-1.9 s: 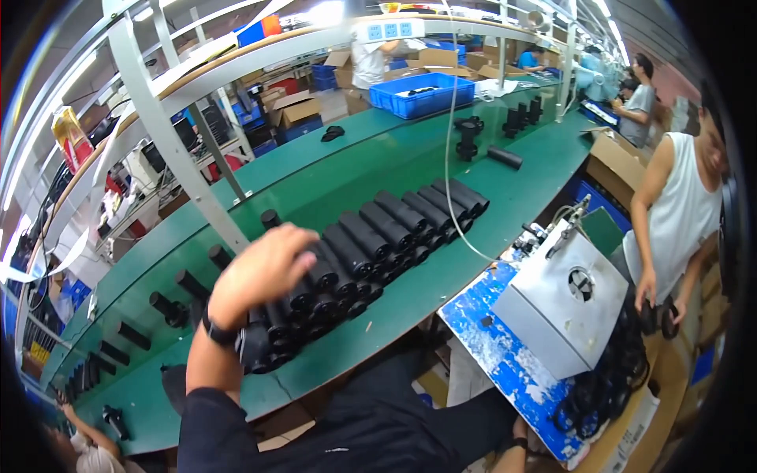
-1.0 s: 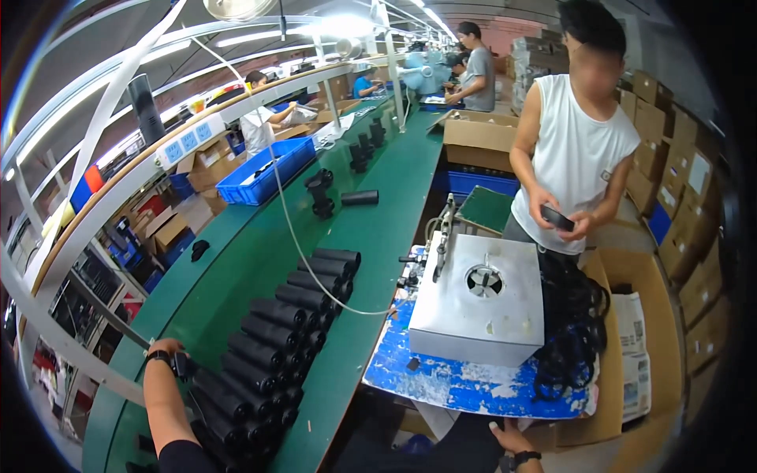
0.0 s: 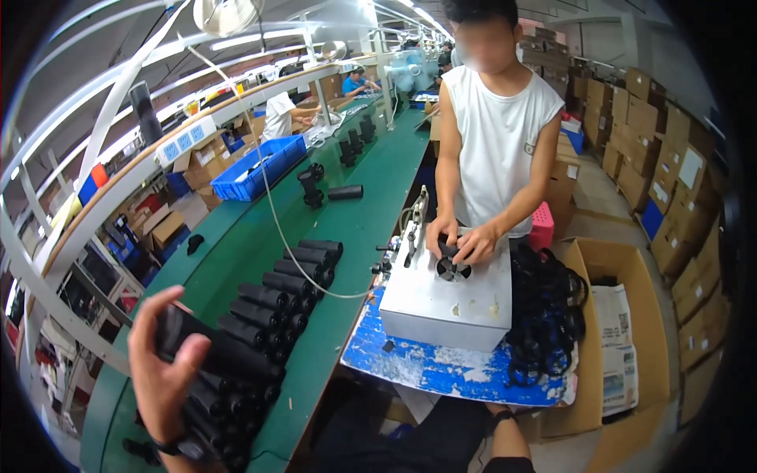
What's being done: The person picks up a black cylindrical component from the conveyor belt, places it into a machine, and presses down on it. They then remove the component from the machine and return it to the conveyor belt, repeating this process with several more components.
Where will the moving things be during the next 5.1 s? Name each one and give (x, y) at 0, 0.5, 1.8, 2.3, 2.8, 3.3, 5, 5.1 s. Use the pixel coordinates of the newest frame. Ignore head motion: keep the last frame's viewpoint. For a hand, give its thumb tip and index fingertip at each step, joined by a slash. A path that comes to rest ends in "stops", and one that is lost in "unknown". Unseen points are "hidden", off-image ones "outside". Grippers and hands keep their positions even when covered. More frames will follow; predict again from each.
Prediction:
black cylindrical component: (219, 351) (355, 397) (368, 407) (378, 396) (406, 385) (478, 251) (453, 247) (452, 246)
left hand: (207, 346)/(179, 300) (366, 402)/(365, 370) (355, 421)/(367, 409) (367, 427)/(367, 402) (387, 420)/(381, 387) (402, 357)/(393, 328) (369, 263)/(370, 253) (369, 263)/(370, 253)
right hand: (477, 383)/(490, 372) (472, 419)/(487, 410) (379, 407)/(378, 393) (392, 396)/(383, 389) (419, 389)/(409, 379) (481, 259)/(480, 253) (450, 266)/(459, 243) (449, 267)/(458, 245)

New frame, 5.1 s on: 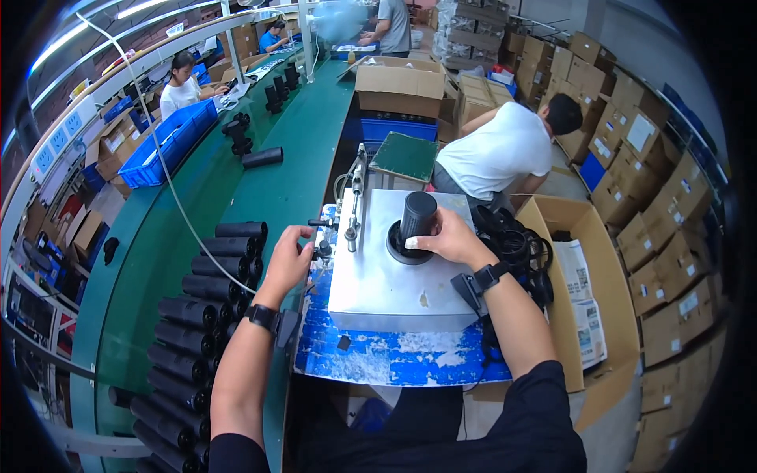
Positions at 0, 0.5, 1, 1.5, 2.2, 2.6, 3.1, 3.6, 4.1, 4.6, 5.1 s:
black cylindrical component: (416, 221) (418, 225) (422, 225) (419, 225) (181, 228) (162, 303) (160, 273) stops
black cylindrical component: (122, 396) (122, 396) (122, 396) (122, 396) (122, 396) (122, 396) (151, 361) (31, 342) (373, 386) (326, 415) (344, 406)
black plastic ring mount: (409, 242) (409, 242) (409, 242) (409, 242) (156, 285) (168, 315) (174, 283) stops
left hand: (312, 245)/(312, 233) (319, 228)/(317, 218) (321, 227)/(318, 219) (313, 223)/(305, 209) (273, 453)/(275, 444) outside/(266, 472) outside/(268, 467) outside/(287, 463) (320, 429)/(325, 408) (308, 436)/(322, 419) (286, 447)/(319, 423)
right hand: (412, 245)/(419, 216) (410, 243)/(421, 213) (411, 241)/(424, 213) (410, 241)/(424, 215) (120, 290)/(112, 226) (144, 322)/(133, 297) (139, 370)/(120, 357) (61, 244)/(80, 149) (363, 395)/(358, 381) (313, 429)/(311, 413) (341, 418)/(331, 414)

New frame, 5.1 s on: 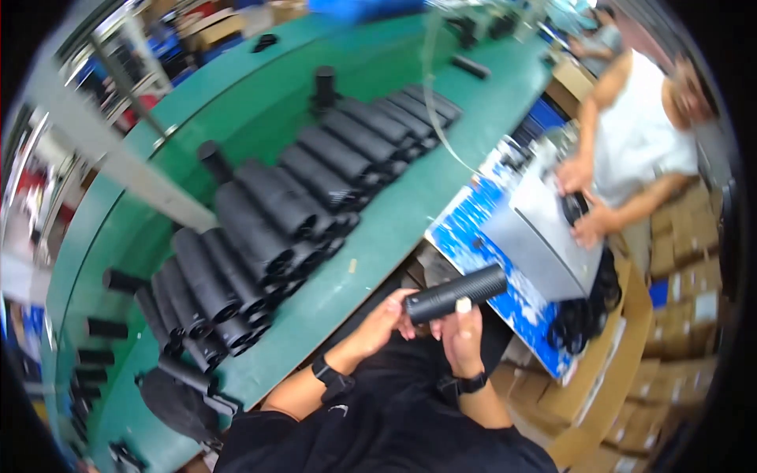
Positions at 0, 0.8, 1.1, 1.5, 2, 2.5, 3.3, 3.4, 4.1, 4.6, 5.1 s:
black cylindrical component: (455, 294) (499, 307) (483, 305) (477, 304) stops
left hand: (394, 299)/(422, 296) (465, 326)/(471, 291) (450, 329)/(452, 298) (442, 327)/(443, 300) stops
right hand: (465, 301)/(448, 293) (503, 313)/(495, 296) (483, 309)/(479, 299) (475, 307)/(472, 298) stops

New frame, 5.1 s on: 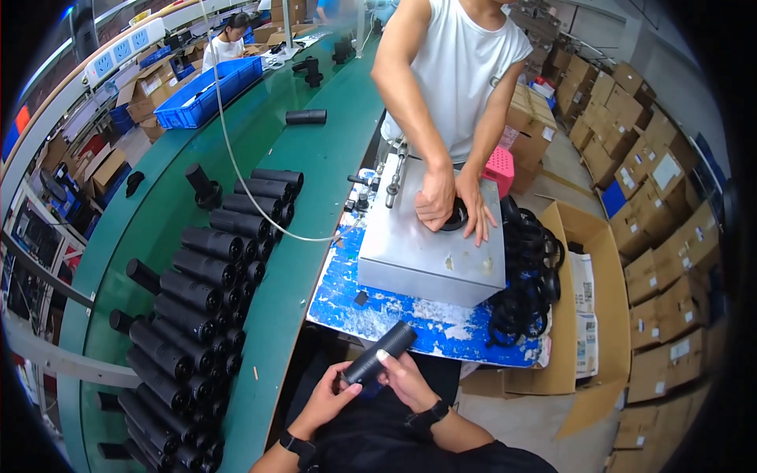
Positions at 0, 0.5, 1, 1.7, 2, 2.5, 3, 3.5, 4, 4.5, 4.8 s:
black cylindrical component: (378, 354) (378, 355) (467, 261) (455, 190) (451, 194) (456, 192) (525, 138) (464, 194) (493, 163) (460, 186) (450, 188)
left hand: (359, 388)/(352, 366) (358, 389)/(352, 367) (353, 380)/(351, 358) (340, 359)/(344, 347) (345, 328)/(351, 317) (445, 230)/(439, 198) (453, 227)/(436, 196) (450, 231)/(435, 221) (451, 231)/(437, 194) (451, 234)/(429, 183) (452, 232)/(429, 181)
right hand: (381, 354)/(377, 352) (381, 354)/(376, 351) (455, 274)/(464, 248) (442, 202)/(463, 181) (441, 203)/(463, 180) (443, 204)/(459, 184) (511, 135)/(523, 126) (457, 192)/(450, 152) (469, 160)/(489, 147) (448, 190)/(469, 176) (438, 195)/(462, 180)

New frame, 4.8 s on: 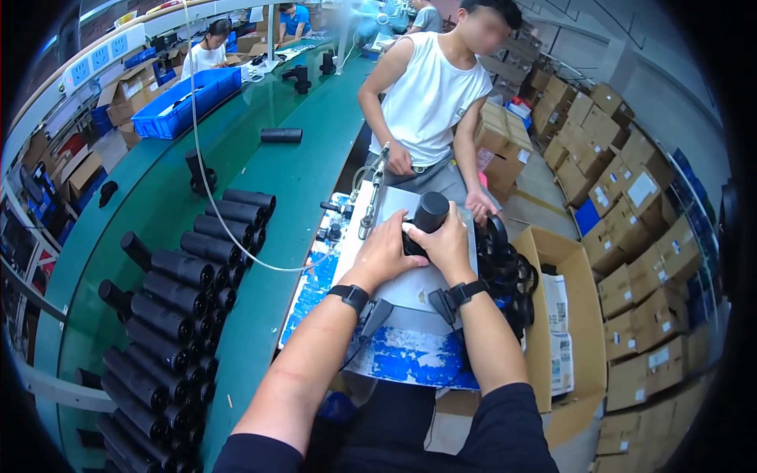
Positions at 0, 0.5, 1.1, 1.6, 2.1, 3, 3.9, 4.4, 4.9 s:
right hand: (413, 227)/(438, 212) (420, 241)/(428, 220) (428, 237)/(430, 210) (424, 236)/(438, 213) (424, 243)/(432, 218) (420, 240)/(435, 215) stops

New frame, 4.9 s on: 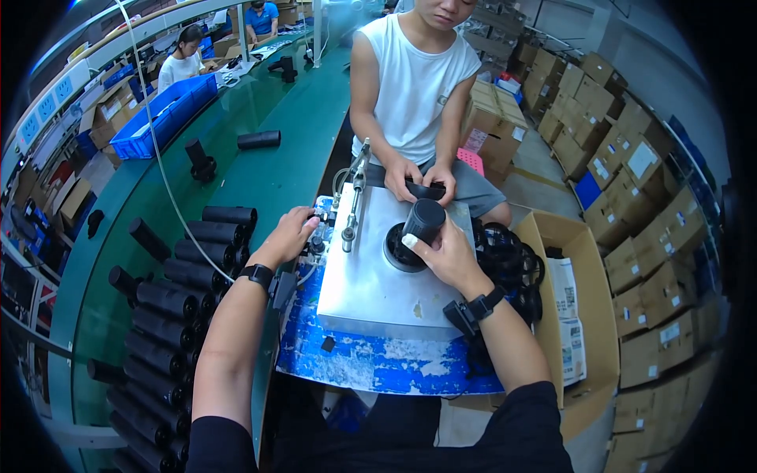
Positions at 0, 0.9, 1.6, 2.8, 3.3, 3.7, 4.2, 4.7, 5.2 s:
black cylindrical component: (420, 228) (444, 186) (107, 294) (115, 295) stops
black cylindrical component: (149, 240) (149, 240) (149, 240) (142, 192) (231, 196) hidden hidden hidden hidden
black cylindrical component: (103, 371) (103, 371) (103, 371) (103, 371) (103, 371) (103, 371) (87, 328) (299, 424) (414, 361)
black plastic ring mount: (408, 248) (411, 202) (105, 312) (115, 309) stops
left hand: (315, 219)/(312, 211) (267, 346)/(262, 323) (252, 462)/(253, 453) (260, 464)/(266, 458) (257, 465)/(262, 459) (254, 465)/(261, 458) (248, 458)/(251, 451) (266, 450)/(270, 438) (370, 393)/(378, 366)
right hand: (409, 242)/(423, 214) (457, 192)/(463, 168) (102, 296)/(97, 269) (149, 191)/(142, 166) (229, 191)/(233, 178) (157, 201)/(164, 190) (98, 314)/(89, 293) (294, 417)/(292, 382) (427, 346)/(409, 343)

